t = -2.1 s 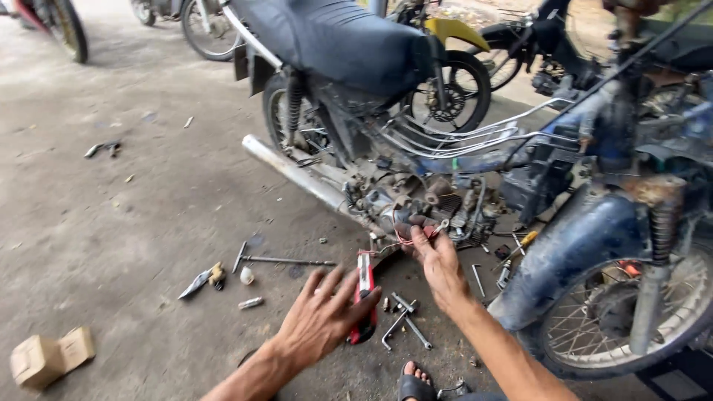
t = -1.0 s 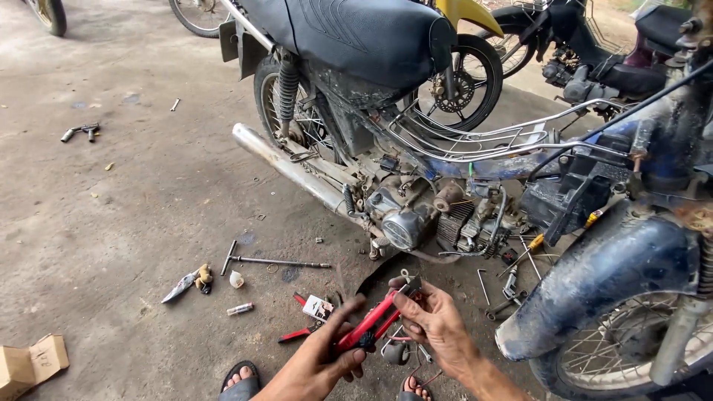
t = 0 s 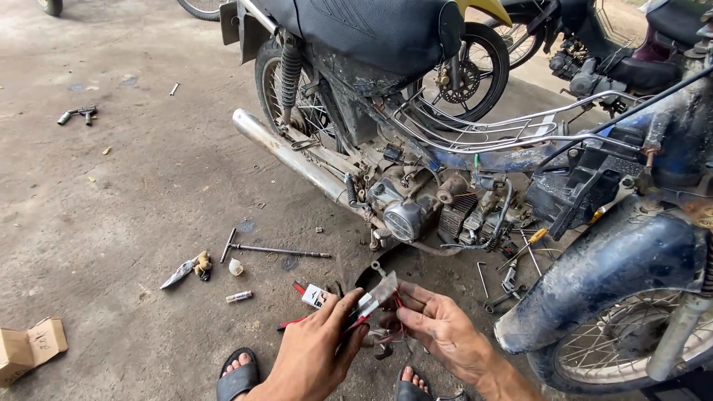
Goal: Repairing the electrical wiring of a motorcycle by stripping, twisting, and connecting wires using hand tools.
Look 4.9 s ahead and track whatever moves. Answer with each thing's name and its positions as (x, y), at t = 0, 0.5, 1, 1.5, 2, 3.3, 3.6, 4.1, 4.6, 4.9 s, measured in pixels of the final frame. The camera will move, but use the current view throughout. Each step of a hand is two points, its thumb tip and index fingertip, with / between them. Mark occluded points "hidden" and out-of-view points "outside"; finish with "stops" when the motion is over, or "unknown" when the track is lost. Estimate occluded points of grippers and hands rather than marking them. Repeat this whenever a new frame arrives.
red utility knife: (365, 305) (358, 304) (368, 321) (359, 307) (343, 303) (368, 328) (365, 315) (371, 296) (383, 286) (372, 283)
red wire with ring terminals: (397, 301) (384, 305) (382, 308) (377, 318) (380, 311) (380, 306) (377, 295) (380, 282) (390, 280) (397, 280)
left hand: (368, 330)/(362, 290) (361, 323)/(352, 297) (367, 341)/(357, 313) (363, 326)/(352, 312) (361, 317)/(355, 276) (372, 347)/(360, 314) (369, 332)/(355, 315) (378, 310)/(360, 304) (390, 300)/(373, 294) (380, 300)/(361, 292)
right hand: (397, 314)/(381, 286) (391, 322)/(373, 306) (384, 343)/(372, 324) (376, 345)/(368, 317) (377, 343)/(370, 320) (388, 328)/(386, 345) (384, 319)/(381, 326) (384, 307)/(385, 289) (400, 301)/(405, 280) (399, 297)/(404, 275)

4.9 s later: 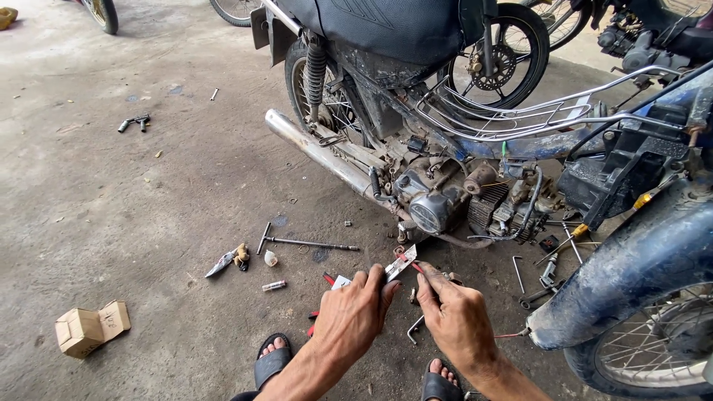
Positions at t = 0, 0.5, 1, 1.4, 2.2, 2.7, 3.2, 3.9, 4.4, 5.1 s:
red utility knife: (391, 271) (395, 257) (387, 253) (301, 253) (344, 300) (335, 306) (341, 309) (296, 274) (314, 281) (307, 286)
red wire with ring terminals: (416, 267) (409, 256) (410, 254) (418, 271) (406, 308) (398, 315) (395, 311) (368, 280) (366, 281) (359, 282)
left hand: (398, 287)/(381, 280) (401, 272)/(382, 270) (393, 261)/(375, 253) (305, 222)/(315, 232) (381, 298)/(390, 289) (372, 309)/(383, 303) (376, 310)/(382, 303) (321, 251)/(324, 259) (339, 260)/(339, 267) (326, 257)/(329, 264)
right hand: (418, 284)/(423, 263) (410, 283)/(415, 256) (413, 272)/(415, 251) (424, 285)/(411, 266) (416, 320)/(411, 295) (412, 343)/(407, 306) (405, 332)/(399, 299) (402, 315)/(393, 308) (388, 330)/(376, 298) (378, 325)/(376, 310)

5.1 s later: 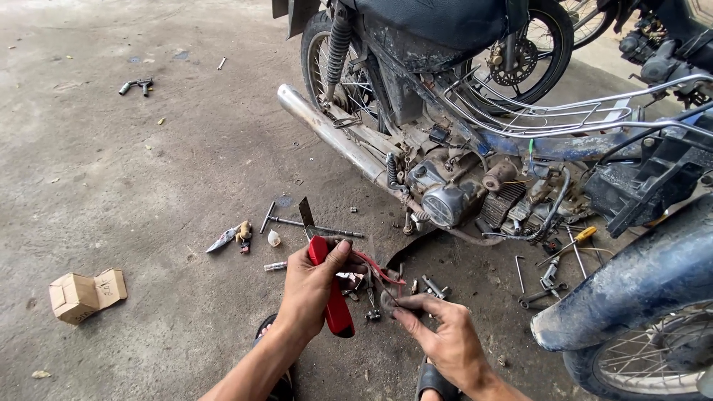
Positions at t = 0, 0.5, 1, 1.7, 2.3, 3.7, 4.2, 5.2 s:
red utility knife: (326, 273) (325, 276) (329, 282) (313, 272) (343, 348) hidden hidden hidden
red wire with ring terminals: (379, 273) (384, 278) (383, 283) (408, 267) (432, 283) (502, 203) (497, 199) (487, 206)
red-handled wire stripper pliers: (344, 270) (344, 270) (344, 270) (344, 270) (344, 270) (430, 230) (432, 231) (441, 218)
left hand: (348, 244)/(350, 251) (351, 251)/(352, 255) (354, 253)/(353, 258) (345, 263)/(338, 255) (355, 334)/(355, 325) (436, 277)/(455, 253) (434, 277)/(450, 260) (441, 260)/(461, 249)
right hand: (396, 318)/(393, 303) (414, 308)/(419, 298) (419, 300)/(398, 296) (425, 296)/(418, 289) (444, 277)/(442, 285) (493, 214)/(489, 211) (484, 217)/(481, 211) (483, 228)/(484, 223)

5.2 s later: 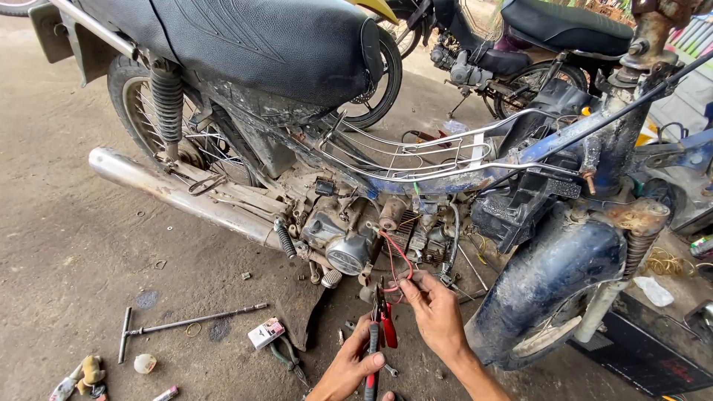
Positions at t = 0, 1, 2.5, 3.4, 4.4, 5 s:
red wire with ring terminals: (401, 262) (397, 265) (412, 262) (374, 287) (394, 310) (391, 288)
red-handled wire stripper pliers: (380, 329) (378, 325) (355, 334) (218, 398) stops
left hand: (384, 355)/(392, 318) (385, 346)/(382, 307) (368, 346)/(357, 308) (332, 324)/(364, 320) (374, 349)/(364, 323) (360, 333)/(368, 331)
right hand: (405, 288)/(402, 279) (405, 290)/(402, 280) (418, 279)/(414, 274) (402, 298)/(386, 298) (409, 330)/(397, 332) (400, 316)/(391, 308)

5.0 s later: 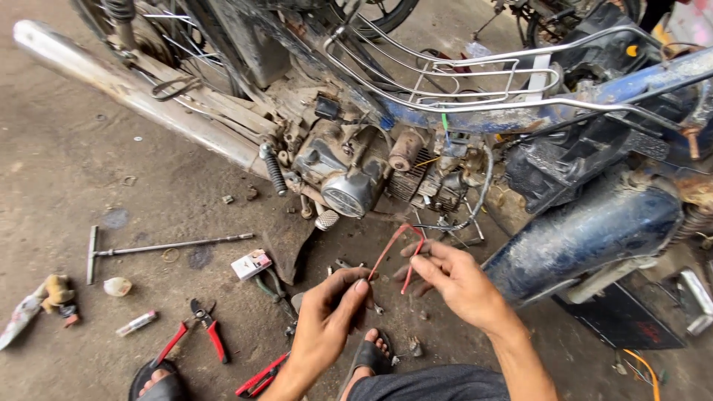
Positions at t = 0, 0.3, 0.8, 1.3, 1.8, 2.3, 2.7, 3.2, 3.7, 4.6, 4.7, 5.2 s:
red utility knife: (263, 376) (263, 376) (263, 376) (263, 376) (263, 376) (263, 376) (263, 376) (263, 376) (263, 376) (340, 265) (369, 304) (352, 377)
red wire with ring terminals: (403, 236) (398, 255) (405, 267) (396, 260) (442, 230) (429, 247) (366, 267) (363, 226) (374, 261) (389, 241) (381, 250) (349, 274)
thin wire scrap: hidden hidden hidden hidden hidden (280, 267) (200, 256) stops
left hand: (364, 285)/(372, 281) (364, 280)/(369, 291) (364, 282)/(361, 299) (385, 293)/(383, 303) (405, 360)/(390, 367) (305, 277)/(305, 270) (331, 271)/(340, 251) (361, 229)/(359, 223) (321, 295)/(308, 286) (336, 263)/(321, 237) (359, 285)/(335, 240) (360, 327)/(325, 255)
right hand: (410, 268)/(399, 257) (402, 266)/(397, 239) (413, 249)/(408, 237) (403, 228)/(403, 225) (463, 186)/(460, 200) (444, 217)/(443, 212) (389, 239)/(385, 234) (385, 247)/(396, 215) (371, 244)/(366, 250) (409, 239)/(394, 226) (400, 251)/(381, 235) (375, 294)/(360, 271)

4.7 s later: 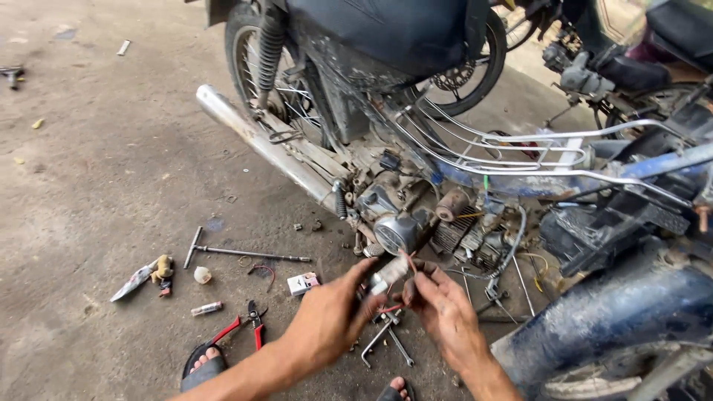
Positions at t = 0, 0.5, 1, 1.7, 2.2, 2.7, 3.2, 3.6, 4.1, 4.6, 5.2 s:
red utility knife: (377, 284) (360, 315) (364, 312) (359, 307) (361, 306) (339, 304) (305, 270) (321, 379) stops
red wire with ring terminals: (405, 278) (376, 293) (373, 292) (367, 289) (369, 293) (390, 309) (387, 295) (377, 317) (381, 306) (372, 302) (382, 307)
red-handled wire stripper pliers: (246, 324) (246, 324) (246, 324) (246, 324) (246, 324) (246, 324) (246, 324) (246, 324) (263, 317) (360, 305) (365, 316)
left hand: (379, 294)/(369, 259) (374, 328)/(358, 263) (370, 326)/(354, 262) (369, 320)/(353, 260) (365, 319)/(354, 263) (339, 311)/(326, 248) (320, 289)/(310, 261) (282, 352)/(255, 327) (270, 322)/(242, 320) (323, 310)/(365, 304) (337, 338)/(364, 312)
right hand: (420, 281)/(408, 267) (394, 314)/(386, 294) (384, 318)/(380, 308) (381, 317)/(368, 316) (385, 317)/(375, 300) (412, 319)/(401, 299) (401, 292)/(394, 282) (379, 306)/(380, 307) (383, 301)/(383, 297) (379, 312)/(378, 305) (380, 318)/(384, 307)

